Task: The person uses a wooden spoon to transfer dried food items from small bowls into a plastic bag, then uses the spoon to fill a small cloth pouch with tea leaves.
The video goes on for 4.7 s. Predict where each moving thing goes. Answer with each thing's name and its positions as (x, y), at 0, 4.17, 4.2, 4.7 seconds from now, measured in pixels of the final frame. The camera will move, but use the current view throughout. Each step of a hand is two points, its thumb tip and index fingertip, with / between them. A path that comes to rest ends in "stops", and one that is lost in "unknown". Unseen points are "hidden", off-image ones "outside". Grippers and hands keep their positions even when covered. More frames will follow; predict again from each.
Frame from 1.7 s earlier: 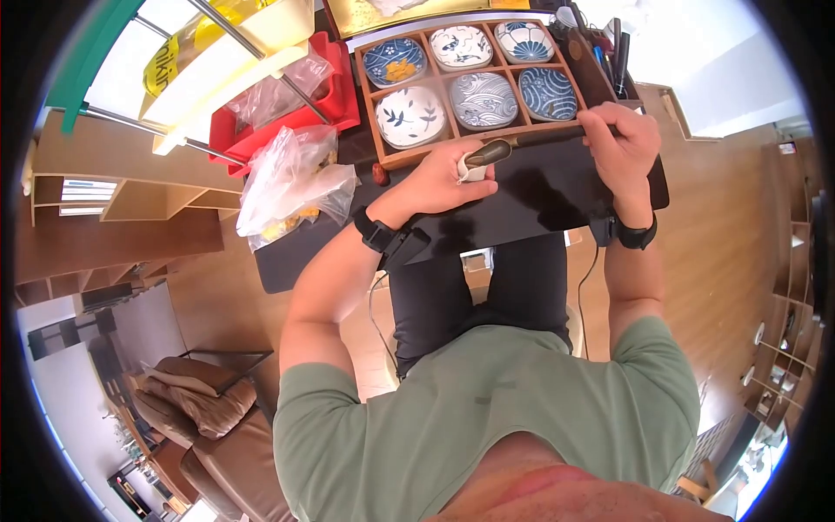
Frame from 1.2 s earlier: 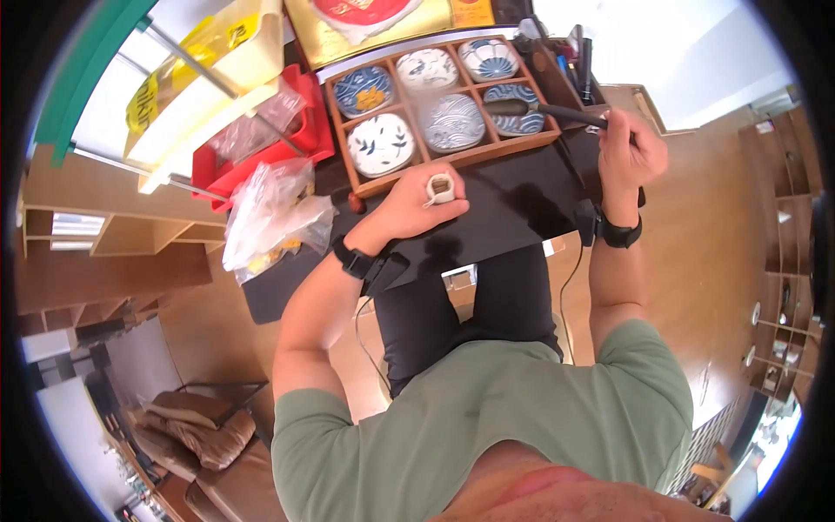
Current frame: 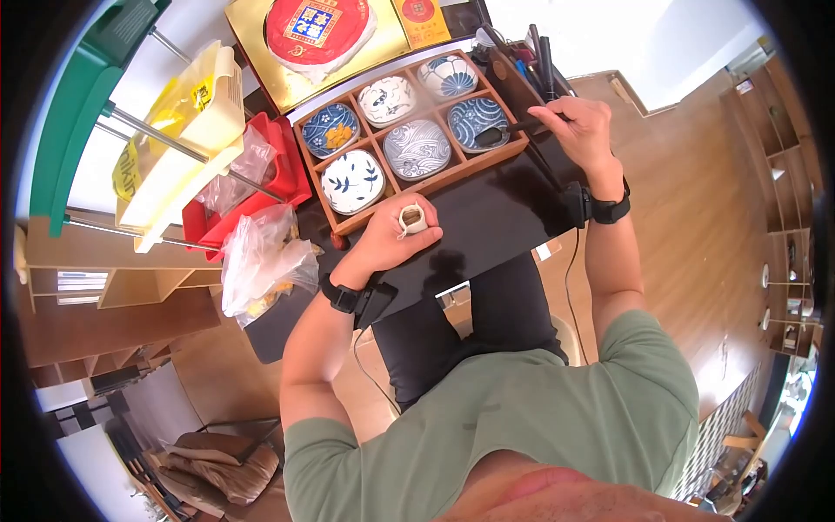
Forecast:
right hand: (533, 108)/(545, 109) (551, 105)/(556, 109) (549, 104)/(556, 108) (540, 108)/(548, 112)

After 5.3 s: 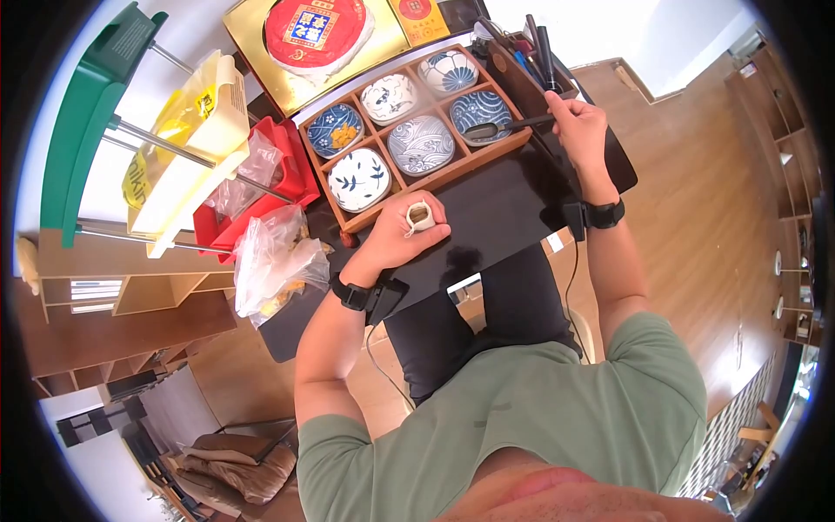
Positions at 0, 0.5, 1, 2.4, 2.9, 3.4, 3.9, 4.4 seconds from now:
dark wooden spoon: (522, 124) (523, 125) (467, 168) (516, 126) (506, 136) (517, 142) (526, 150) (527, 188)
small white cloth pouch: (419, 217) (418, 217) (419, 215) (385, 204) (354, 236) (366, 247) (369, 248) (373, 226)
left hand: (447, 232)/(439, 224) (448, 232)/(439, 223) (444, 231)/(437, 221) (413, 218)/(413, 205) (385, 246)/(379, 230) (397, 258)/(394, 244) (401, 258)/(396, 243) (400, 243)/(403, 212)
right hand: (547, 94)/(548, 113) (550, 93)/(551, 114) (511, 104)/(515, 125) (536, 99)/(538, 112) (526, 119)/(534, 118) (523, 143)/(535, 125) (534, 149)/(548, 132) (518, 146)/(523, 145)

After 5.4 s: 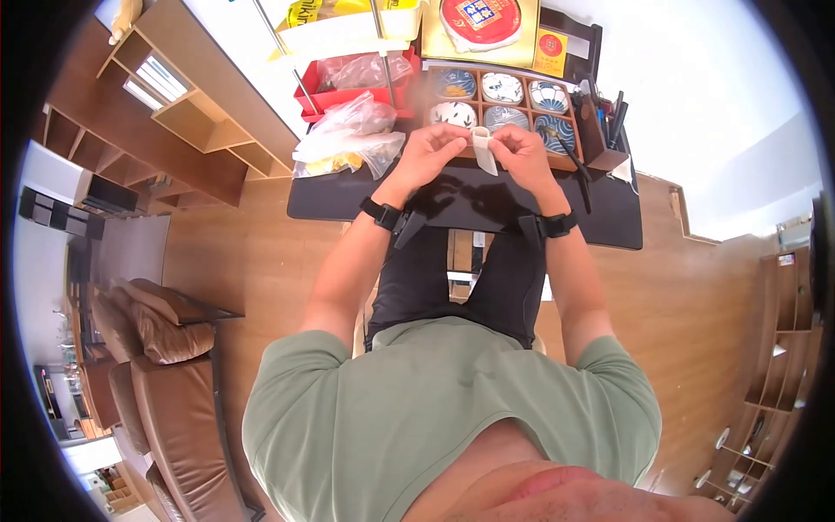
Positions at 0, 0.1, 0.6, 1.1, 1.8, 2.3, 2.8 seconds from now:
small white cloth pouch: (483, 149) (480, 151) (478, 157) (477, 164) (476, 171) (472, 174) (471, 179)
left hand: (465, 143)/(468, 126) (462, 140)/(467, 129) (457, 140)/(458, 142) (467, 145)/(467, 147) (454, 136)/(454, 138) (448, 135)/(451, 143) (468, 160)/(465, 161)
right hand: (491, 143)/(492, 146) (488, 146)/(489, 149) (493, 152)/(494, 152) (472, 157)/(473, 148) (472, 159)/(474, 157) (468, 163)/(472, 159) (467, 169)/(476, 167)

